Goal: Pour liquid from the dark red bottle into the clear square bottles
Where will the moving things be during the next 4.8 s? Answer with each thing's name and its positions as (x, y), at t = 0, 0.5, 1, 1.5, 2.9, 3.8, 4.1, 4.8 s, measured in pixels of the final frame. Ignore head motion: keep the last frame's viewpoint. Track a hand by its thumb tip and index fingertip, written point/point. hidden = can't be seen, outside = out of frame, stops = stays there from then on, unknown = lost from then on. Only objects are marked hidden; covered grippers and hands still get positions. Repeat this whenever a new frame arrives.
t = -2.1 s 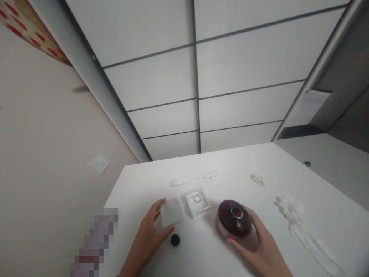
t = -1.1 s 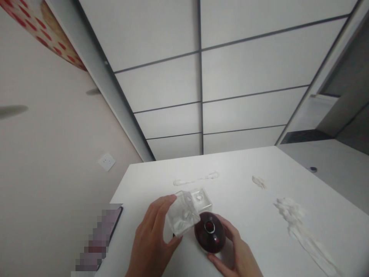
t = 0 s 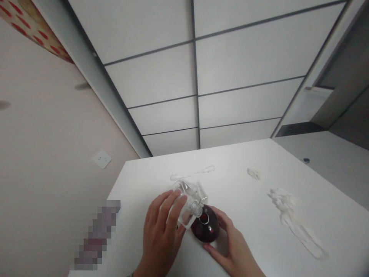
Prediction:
left hand: (183, 210)/(185, 199) (181, 210)/(186, 201) (177, 210)/(188, 203) (178, 212)/(190, 205) (178, 214)/(192, 206) (176, 213)/(193, 207) (175, 213)/(191, 206) (180, 212)/(190, 203)

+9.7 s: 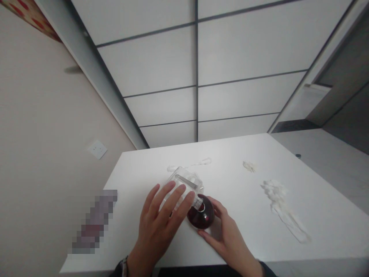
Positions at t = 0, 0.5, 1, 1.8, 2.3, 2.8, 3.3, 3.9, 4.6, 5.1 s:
left hand: (175, 204)/(191, 196) (174, 203)/(192, 196) (175, 203)/(193, 196) (175, 202)/(193, 196) (175, 203)/(193, 196) (173, 203)/(194, 197) (174, 203)/(194, 197) (174, 203)/(196, 197) (174, 203)/(198, 198) (179, 204)/(199, 200)

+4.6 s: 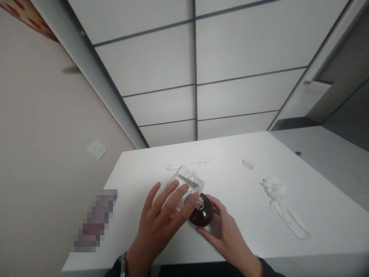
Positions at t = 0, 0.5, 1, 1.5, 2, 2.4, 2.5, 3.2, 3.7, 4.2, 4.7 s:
left hand: (172, 201)/(196, 197) (177, 202)/(197, 198) (178, 201)/(197, 198) (172, 200)/(197, 200) (171, 200)/(198, 201) (177, 201)/(199, 200) (179, 202)/(200, 200) (173, 203)/(194, 201) (176, 201)/(196, 202) (176, 202)/(198, 203) (174, 202)/(200, 203)

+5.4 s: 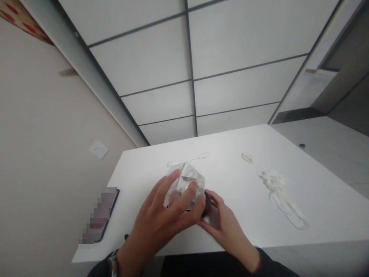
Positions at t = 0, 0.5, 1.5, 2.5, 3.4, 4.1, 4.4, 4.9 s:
clear square bottle: (187, 187) (188, 188) (191, 190) (161, 184) (161, 190) (157, 187) stops
left hand: (183, 198)/(199, 198) (185, 199)/(201, 199) (186, 200)/(205, 200) (158, 191)/(155, 170) (148, 202)/(152, 179) (146, 196)/(147, 178) (150, 199)/(147, 177) (155, 205)/(149, 178)
right hand: (198, 219)/(203, 192) (199, 219)/(203, 192) (198, 219)/(202, 193) (199, 219)/(202, 193) (201, 219)/(205, 192) (192, 225)/(188, 196) (190, 234)/(187, 198) (197, 227)/(193, 197)

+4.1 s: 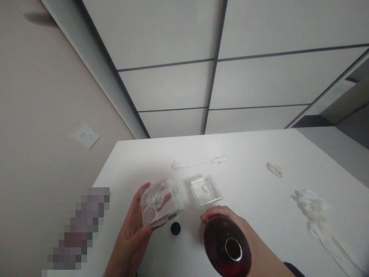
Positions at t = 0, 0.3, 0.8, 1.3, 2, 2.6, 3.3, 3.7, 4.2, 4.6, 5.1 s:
dark red round bottle: (226, 245) (227, 251) (233, 250) (233, 244) (229, 234) (219, 231) (217, 236) (216, 234) (214, 233) (215, 235) (217, 238)
clear square bottle: (161, 204) (163, 211) (170, 230) (170, 235) (165, 237) (184, 220) (191, 226) (198, 226) (202, 225) (207, 224) (213, 229)
left hand: (145, 223)/(146, 186) (155, 239)/(147, 189) outside/(154, 199) outside/(155, 203) outside/(151, 204) (178, 250)/(161, 203) (188, 246)/(199, 225) (190, 250)/(197, 226) (188, 249)/(205, 234) (185, 251)/(210, 237) (186, 255)/(224, 244)
right hand: outside/(204, 221) outside/(204, 225) outside/(213, 226) (229, 274)/(220, 214) (212, 240)/(232, 210) (203, 245)/(225, 208) (206, 249)/(228, 207) (204, 250)/(222, 207) (203, 251)/(221, 207) stops

